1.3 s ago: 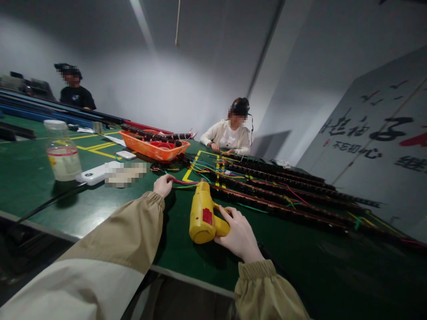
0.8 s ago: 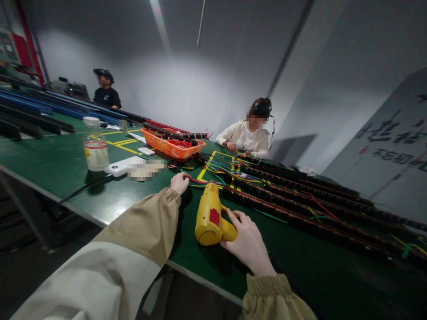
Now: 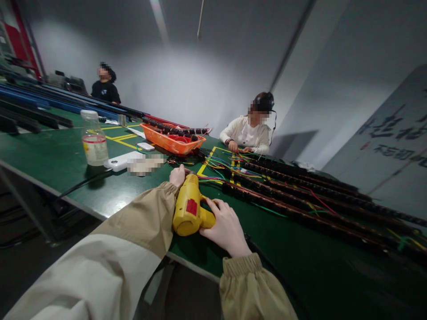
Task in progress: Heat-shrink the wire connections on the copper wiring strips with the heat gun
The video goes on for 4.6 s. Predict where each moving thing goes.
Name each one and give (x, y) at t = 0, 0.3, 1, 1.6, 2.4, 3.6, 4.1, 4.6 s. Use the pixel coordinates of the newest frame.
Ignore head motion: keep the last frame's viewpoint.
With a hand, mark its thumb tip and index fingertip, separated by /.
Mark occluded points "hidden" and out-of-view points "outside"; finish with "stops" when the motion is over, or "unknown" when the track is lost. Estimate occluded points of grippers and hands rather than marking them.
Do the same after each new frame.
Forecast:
yellow heat gun: (189, 208) (197, 209) (215, 212) (192, 213) (205, 213) (194, 215) (192, 213) (200, 213)
right hand: (202, 228)/(207, 200) (208, 229)/(212, 201) (227, 234)/(234, 207) (205, 234)/(211, 204) (218, 234)/(221, 205) (207, 236)/(211, 206) (203, 235)/(208, 202) (209, 233)/(216, 202)

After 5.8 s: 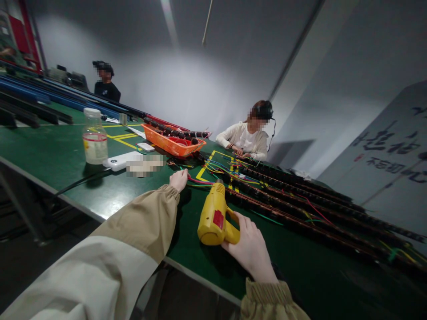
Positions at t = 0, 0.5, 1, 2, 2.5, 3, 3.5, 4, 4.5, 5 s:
yellow heat gun: (215, 218) (191, 213) (190, 213) (216, 217) (201, 214) (189, 211) (197, 213) (216, 217) (210, 215) (192, 211)
right hand: (222, 237)/(232, 213) (200, 233)/(210, 207) (199, 234)/(207, 206) (224, 237)/(233, 212) (210, 236)/(218, 209) (197, 231)/(206, 204) (205, 234)/(212, 207) (224, 237)/(233, 212) (219, 236)/(228, 211) (201, 232)/(210, 204)

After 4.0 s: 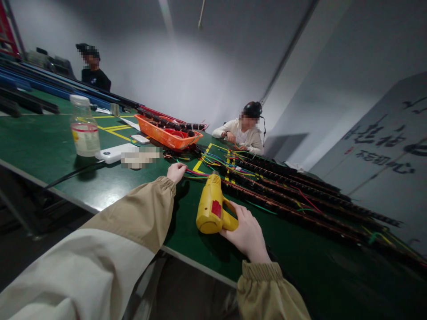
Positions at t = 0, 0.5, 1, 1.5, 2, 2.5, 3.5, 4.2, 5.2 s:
yellow heat gun: (213, 207) (206, 206) (189, 202) (191, 203) (212, 209) (211, 210) (190, 205) (217, 213) (186, 206)
right hand: (220, 226)/(229, 202) (215, 225)/(225, 201) (198, 222)/(206, 195) (199, 222)/(208, 197) (219, 229)/(228, 204) (218, 229)/(226, 205) (198, 225)/(206, 199) (224, 233)/(232, 207) (196, 226)/(204, 198)

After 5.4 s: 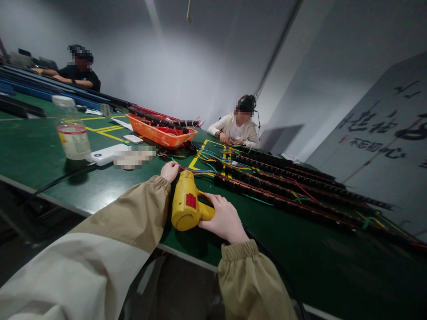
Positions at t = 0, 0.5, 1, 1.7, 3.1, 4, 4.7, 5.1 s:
yellow heat gun: (187, 203) (214, 207) (206, 207) (182, 205) (191, 205) (198, 202) (204, 203) (187, 203)
right hand: (197, 221)/(203, 195) (221, 225)/(228, 200) (216, 227)/(222, 200) (194, 225)/(201, 196) (201, 226)/(208, 198) (208, 221)/(215, 196) (212, 221)/(220, 197) (197, 222)/(205, 195)

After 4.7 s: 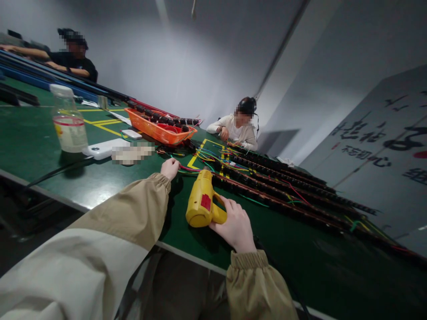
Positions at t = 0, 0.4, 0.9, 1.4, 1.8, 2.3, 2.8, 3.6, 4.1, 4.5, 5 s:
yellow heat gun: (203, 202) (186, 201) (183, 200) (203, 201) (206, 202) (204, 202) (203, 202) (204, 202) (192, 201) (176, 196) (186, 195)
left hand: (177, 163)/(181, 166) (177, 163)/(181, 166) (178, 163)/(180, 166) (178, 163)/(180, 166) (179, 167)/(178, 168) (179, 169)/(179, 169) (174, 167)/(172, 167) (173, 162)/(175, 159) stops
right hand: (210, 220)/(219, 197) (195, 221)/(204, 194) (193, 220)/(202, 193) (211, 221)/(219, 196) (213, 221)/(222, 197) (211, 222)/(220, 198) (211, 222)/(220, 198) (212, 221)/(220, 198) (200, 221)/(209, 195) (186, 216)/(195, 191) (194, 214)/(201, 190)

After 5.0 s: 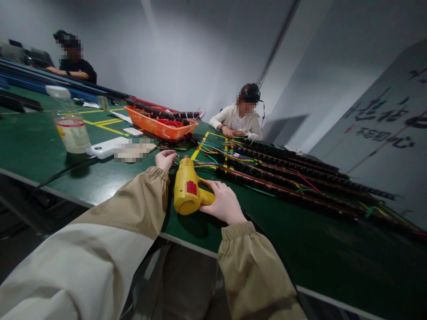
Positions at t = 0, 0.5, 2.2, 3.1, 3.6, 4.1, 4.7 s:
yellow heat gun: (189, 188) (210, 189) (196, 188) (213, 193) (194, 191) (184, 188) (214, 191)
bundle of colored wire leads: (195, 164) (191, 164) (197, 164) (191, 163) (184, 162) (192, 163) (190, 163)
right hand: (199, 207)/(204, 182) (217, 207)/(223, 185) (206, 205)/(208, 180) (222, 210)/(226, 186) (204, 209)/(209, 183) (197, 206)/(200, 181) (222, 208)/(226, 185)

